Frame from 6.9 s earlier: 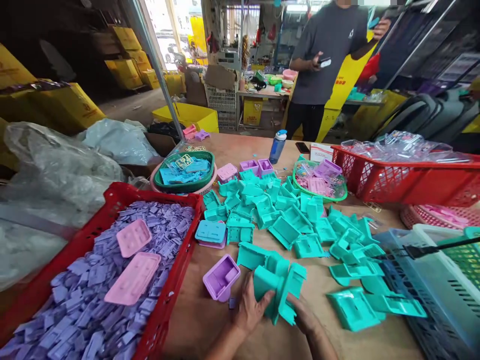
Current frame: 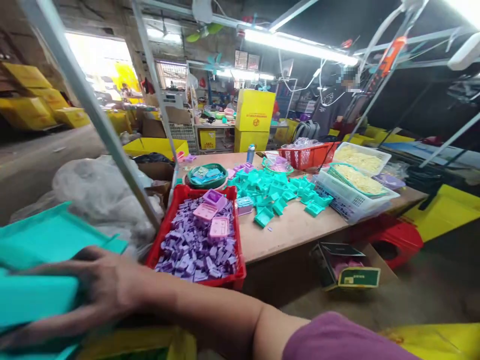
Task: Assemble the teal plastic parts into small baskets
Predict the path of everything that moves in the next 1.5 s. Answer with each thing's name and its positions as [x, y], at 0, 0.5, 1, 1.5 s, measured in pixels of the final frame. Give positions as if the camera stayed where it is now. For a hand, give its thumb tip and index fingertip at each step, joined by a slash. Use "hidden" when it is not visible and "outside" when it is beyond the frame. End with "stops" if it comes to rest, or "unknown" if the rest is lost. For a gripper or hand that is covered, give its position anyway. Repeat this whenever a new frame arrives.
bunch of teal plastic parts: hidden [276, 206] [266, 212] [265, 199]

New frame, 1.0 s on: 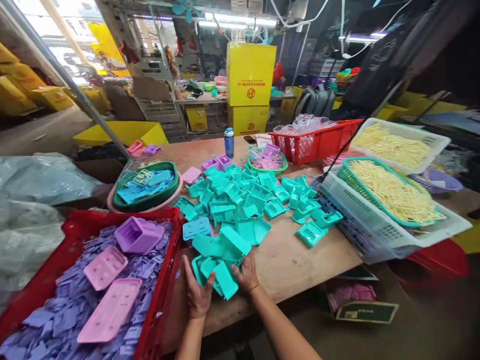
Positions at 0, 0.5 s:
bunch of teal plastic parts: [219, 260] [227, 227]
left hand: [214, 268]/[187, 254] [227, 235]/[200, 220]
right hand: [231, 265]/[235, 247] [237, 236]/[239, 230]

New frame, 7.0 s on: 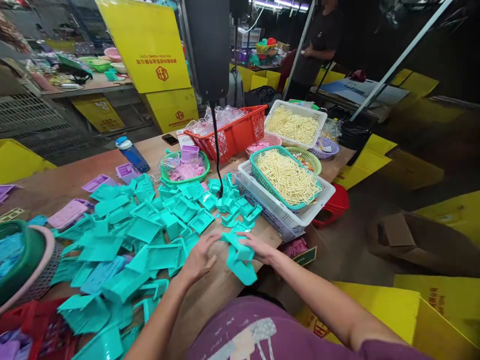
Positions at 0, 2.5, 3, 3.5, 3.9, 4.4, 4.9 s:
teal plastic basket half: hidden [233, 236] [204, 270] [161, 264] [153, 252] [140, 247] [166, 258]
small teal plastic tray piece: hidden [279, 302] [244, 275] [227, 271] [222, 271] [206, 264] [201, 263]
left hand: [214, 253]/[221, 236] [234, 253]/[233, 248] [201, 269]/[201, 267] [134, 269]/[152, 251] [124, 261]/[145, 242] [113, 259]/[130, 245] [167, 250]/[167, 246]

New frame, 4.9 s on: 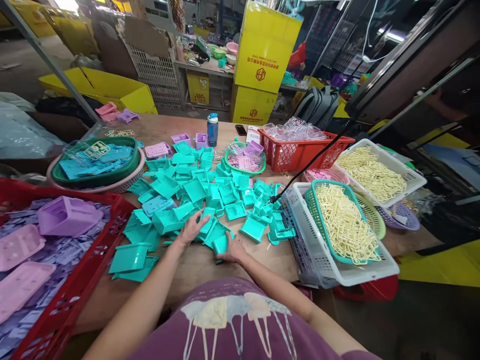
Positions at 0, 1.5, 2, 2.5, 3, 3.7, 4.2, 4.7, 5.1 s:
teal plastic basket half: hidden [242, 215] [237, 218] [234, 219] [233, 221] [228, 224] [227, 214] stops
right hand: [217, 261]/[229, 231] [245, 231]/[237, 196] [237, 240]/[238, 197] [221, 253]/[239, 197] [220, 256]/[242, 198] [212, 258]/[235, 199] [218, 235]/[233, 191] stops

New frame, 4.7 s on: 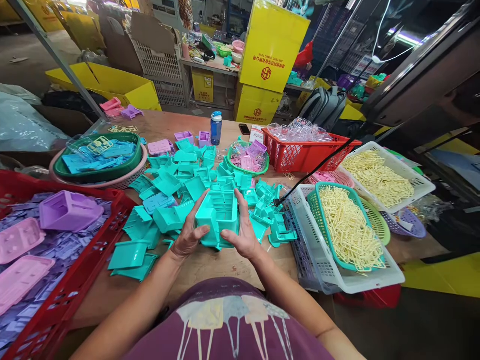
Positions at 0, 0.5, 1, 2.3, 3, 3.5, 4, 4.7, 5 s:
teal plastic basket half: [208, 215] [207, 215] [209, 216] hidden [223, 245] [227, 226] [237, 230] [235, 228] [233, 224]
teal plastic basket half: [228, 213] [229, 215] [231, 216] hidden hidden [245, 229] [255, 232] [243, 240] [241, 234]

